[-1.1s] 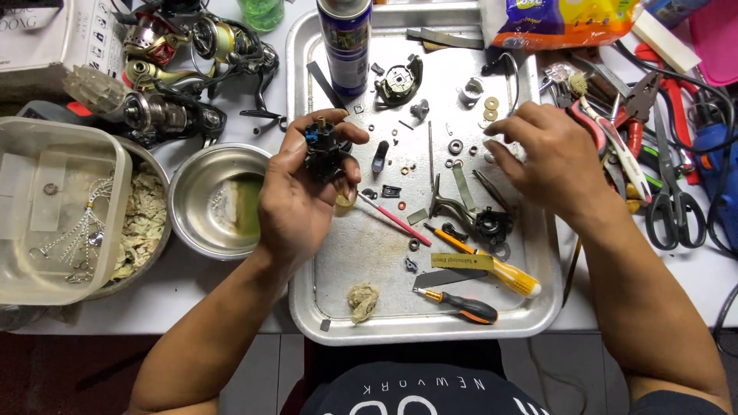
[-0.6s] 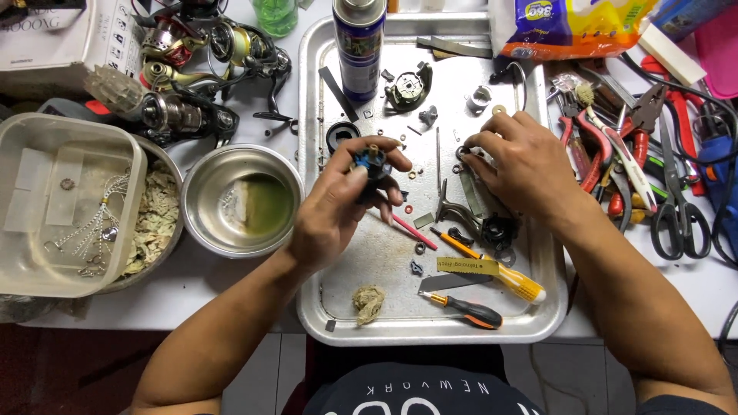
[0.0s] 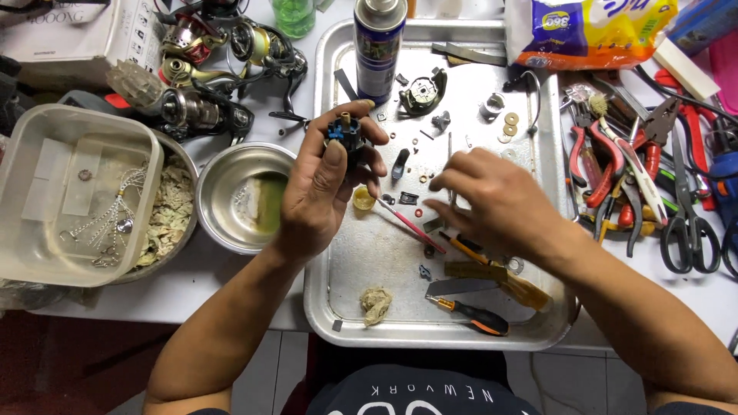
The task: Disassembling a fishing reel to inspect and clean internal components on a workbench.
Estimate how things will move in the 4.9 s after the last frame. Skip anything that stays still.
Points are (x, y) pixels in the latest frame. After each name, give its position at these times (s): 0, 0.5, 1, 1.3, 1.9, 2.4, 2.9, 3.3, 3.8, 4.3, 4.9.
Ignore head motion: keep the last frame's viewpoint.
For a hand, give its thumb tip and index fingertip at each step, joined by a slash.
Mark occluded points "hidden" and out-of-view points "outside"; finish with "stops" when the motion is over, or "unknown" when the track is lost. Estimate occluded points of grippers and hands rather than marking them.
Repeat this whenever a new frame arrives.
black and blue fishing reel body: (345, 136) (345, 145) (359, 158) (346, 146) (353, 153) (350, 153) (354, 154) (362, 163) (380, 182) (380, 183) (389, 182)
thin pink-handled brush: (408, 224) (411, 201) (431, 202) (418, 171) (405, 179) (387, 194) (395, 188) (492, 201) (480, 227) (470, 227) (470, 230)
left hand: (338, 151)/(365, 112) (347, 162)/(366, 118) (375, 187)/(367, 122) (373, 181)/(347, 111) (375, 183)/(354, 117) (369, 173)/(354, 116) (372, 176)/(357, 118) (381, 182)/(366, 126) (406, 203)/(393, 145) (408, 201)/(396, 145) (405, 194)/(405, 150)
right hand: (425, 206)/(437, 192) (418, 212)/(416, 202) (431, 201)/(411, 198) (412, 181)/(395, 181) (390, 193)/(386, 181) (386, 205)/(376, 192) (390, 199)/(380, 186) (483, 196)/(474, 188) (466, 222)/(456, 204) (457, 225)/(447, 205) (458, 225)/(444, 208)

